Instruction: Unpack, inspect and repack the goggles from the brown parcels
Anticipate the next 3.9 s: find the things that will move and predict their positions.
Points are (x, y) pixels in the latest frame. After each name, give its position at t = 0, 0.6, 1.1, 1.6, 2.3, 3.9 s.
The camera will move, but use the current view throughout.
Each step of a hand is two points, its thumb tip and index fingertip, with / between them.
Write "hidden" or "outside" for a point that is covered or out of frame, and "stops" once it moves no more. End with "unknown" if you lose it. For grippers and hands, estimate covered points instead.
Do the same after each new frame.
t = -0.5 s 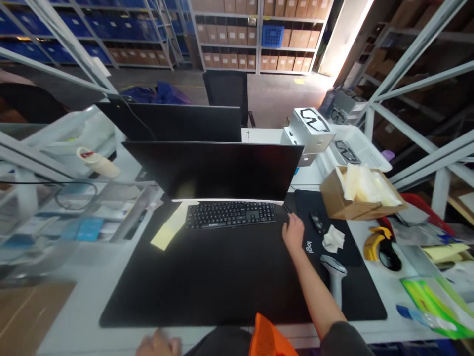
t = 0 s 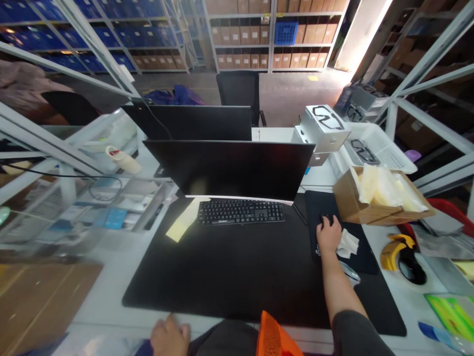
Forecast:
left hand: (180, 332)/(179, 326) (180, 326)/(172, 315) stops

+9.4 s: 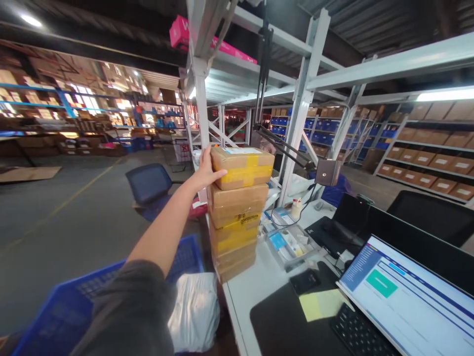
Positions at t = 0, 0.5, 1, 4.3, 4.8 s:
small brown parcel with yellow tape: (243, 166) (239, 158) (312, 329) outside (301, 281)
left hand: (228, 173)/(211, 144) (236, 192)/(212, 146) (262, 337)/(277, 260) outside/(291, 326) (290, 284)/(295, 278)

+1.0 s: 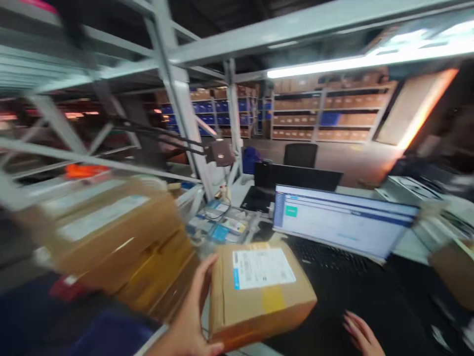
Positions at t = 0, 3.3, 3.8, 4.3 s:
small brown parcel with yellow tape: (259, 292) (282, 297) (248, 254) (246, 246)
grey handheld barcode scanner: hidden (375, 325) outside outside
left hand: (223, 348)/(213, 262) (276, 309)/(257, 291) (240, 265)/(243, 256) (238, 260)/(238, 247)
right hand: (346, 313)/(333, 307) (359, 331)/(361, 337) unknown

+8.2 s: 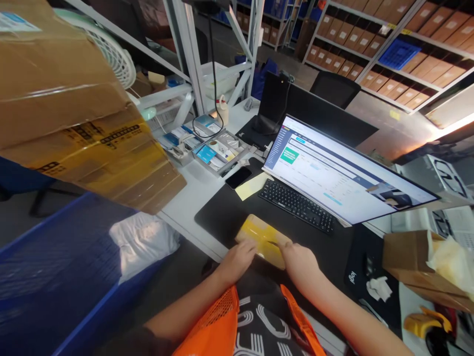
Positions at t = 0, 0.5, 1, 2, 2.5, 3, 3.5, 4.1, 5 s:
small brown parcel with yellow tape: (264, 241) (266, 240) (261, 245) (259, 248) (262, 250) (255, 255) (238, 232) (247, 231) (249, 232)
black utility knife: (276, 244) (312, 266) (290, 232) (295, 234) (302, 256) (305, 256) (318, 256) (267, 269) (266, 267)
white goggles box: hidden hidden hidden (260, 246) (262, 248) (255, 255) (238, 230) (247, 228) (248, 229)
left hand: (252, 253)/(258, 250) (254, 245)/(263, 238) (252, 242)/(258, 242) (248, 272)/(258, 260) (265, 242)/(273, 226) (263, 247)/(268, 236) (235, 218)/(230, 201) (238, 222)/(225, 206) (238, 223)/(225, 206)
right hand: (289, 252)/(281, 247) (327, 273)/(312, 267) (281, 240)/(286, 228) (283, 236)/(287, 231) (303, 262)/(297, 253) (310, 260)/(305, 250) (320, 265)/(315, 257) (266, 275)/(262, 265) (271, 273)/(267, 263)

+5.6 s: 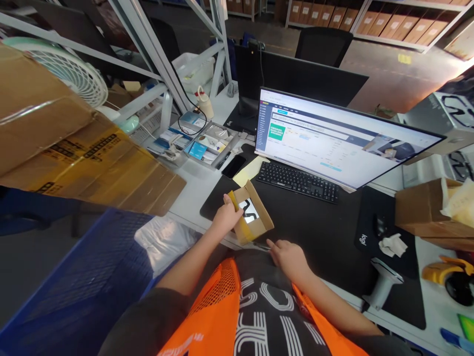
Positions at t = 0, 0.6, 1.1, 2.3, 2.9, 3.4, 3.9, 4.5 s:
small brown parcel with yellow tape: (250, 215) (242, 217) (241, 217) (242, 218) (249, 223) (245, 222) (245, 221) (256, 217)
black utility knife: (264, 246) (282, 244) (345, 212) (350, 210) stops
white goggles box: (249, 212) (243, 213) (242, 212) (247, 219) (249, 217) (246, 217) (246, 215) (262, 211)
left hand: (239, 208)/(224, 195) (224, 212)/(222, 204) (221, 216)/(213, 207) (238, 218)/(238, 204) (233, 197)/(230, 187) (228, 193)/(230, 185) (221, 191)/(234, 195) (241, 191)/(248, 192)
right hand: (271, 250)/(267, 241) (291, 249)/(285, 245) (341, 218)/(347, 214) (256, 224)/(255, 229) (265, 251)/(265, 211) (265, 252)/(260, 211) (259, 243)/(259, 213) (257, 242)/(277, 208)

